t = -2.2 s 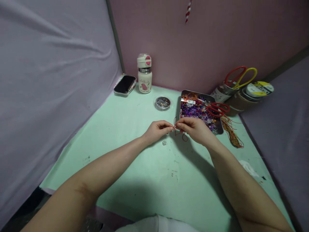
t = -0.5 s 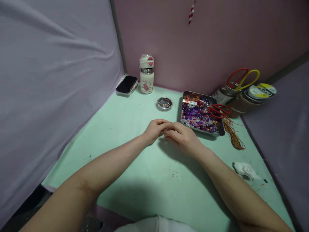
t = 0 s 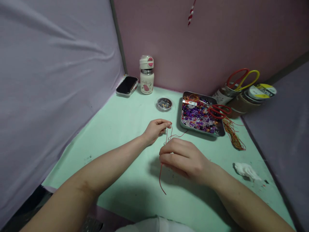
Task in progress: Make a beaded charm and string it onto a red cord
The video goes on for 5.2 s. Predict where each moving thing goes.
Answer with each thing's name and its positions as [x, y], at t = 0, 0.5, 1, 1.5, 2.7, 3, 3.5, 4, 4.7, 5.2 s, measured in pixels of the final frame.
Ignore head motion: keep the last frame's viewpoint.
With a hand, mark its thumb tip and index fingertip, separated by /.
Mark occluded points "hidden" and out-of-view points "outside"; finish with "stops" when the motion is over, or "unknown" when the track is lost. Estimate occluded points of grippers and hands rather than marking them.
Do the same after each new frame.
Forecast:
thin red cord: [167, 139] [170, 131] [169, 130] [171, 130] [174, 131] [175, 133] [177, 135] [178, 137] [174, 128] [173, 124]
left hand: [172, 123]/[172, 125] [171, 122]/[170, 123] [170, 122]/[170, 122] [172, 124]/[172, 124] [174, 128]/[174, 127] [175, 130]/[175, 130] [178, 135]/[177, 135] [179, 137]/[178, 139] [172, 124]/[173, 124] [173, 124]/[174, 124]
right hand: [166, 160]/[160, 163] [171, 137]/[176, 148] [170, 128]/[172, 136] [171, 123]/[174, 131] [214, 105]/[216, 106] [232, 101]/[235, 103] [218, 102]/[221, 103] [194, 112]/[194, 113] [178, 120]/[177, 120] [174, 124]/[175, 125]

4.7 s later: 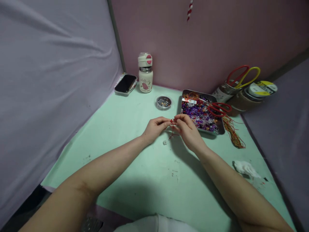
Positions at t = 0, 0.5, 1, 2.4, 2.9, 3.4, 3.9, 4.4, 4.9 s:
thin red cord: [173, 127] [172, 123] stops
right hand: [177, 118]/[176, 118] [174, 122]/[174, 124] [173, 123]/[174, 122] [173, 123]/[172, 122] [172, 124]/[173, 127] [172, 124]/[172, 124] [180, 124]/[180, 127] [175, 126]/[175, 122] [171, 125]/[170, 123]

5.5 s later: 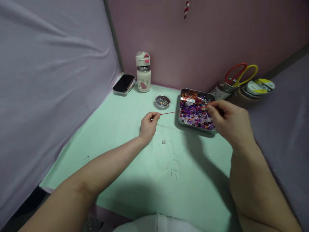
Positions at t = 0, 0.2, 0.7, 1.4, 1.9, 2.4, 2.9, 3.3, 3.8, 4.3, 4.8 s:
thin red cord: [174, 112] [176, 110] [174, 118] [170, 126] stops
left hand: [159, 114]/[160, 115] [156, 113]/[157, 114] [155, 113]/[156, 113] [171, 122]/[173, 119] [172, 124]/[171, 125] [170, 122]/[169, 123] stops
right hand: [208, 108]/[206, 109] [225, 104]/[222, 104] [212, 111]/[211, 112] [174, 124]/[174, 129] [174, 125]/[174, 129] [177, 123]/[174, 121] [174, 122]/[174, 125] [174, 122]/[174, 125] [177, 120]/[176, 123] [209, 106]/[206, 107] [200, 113]/[195, 113]

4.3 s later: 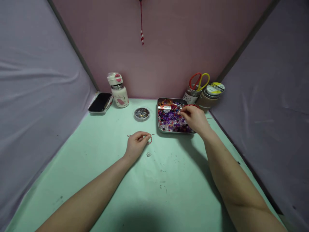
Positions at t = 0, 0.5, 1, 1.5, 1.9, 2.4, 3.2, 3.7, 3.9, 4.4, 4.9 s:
right hand: [181, 112]/[179, 113] [176, 119]/[172, 120] [178, 119]/[170, 115] [175, 116]/[173, 116] [171, 113]/[168, 114] [166, 116]/[163, 116] [167, 114]/[166, 113] [155, 135]/[155, 133] [156, 140]/[156, 136] stops

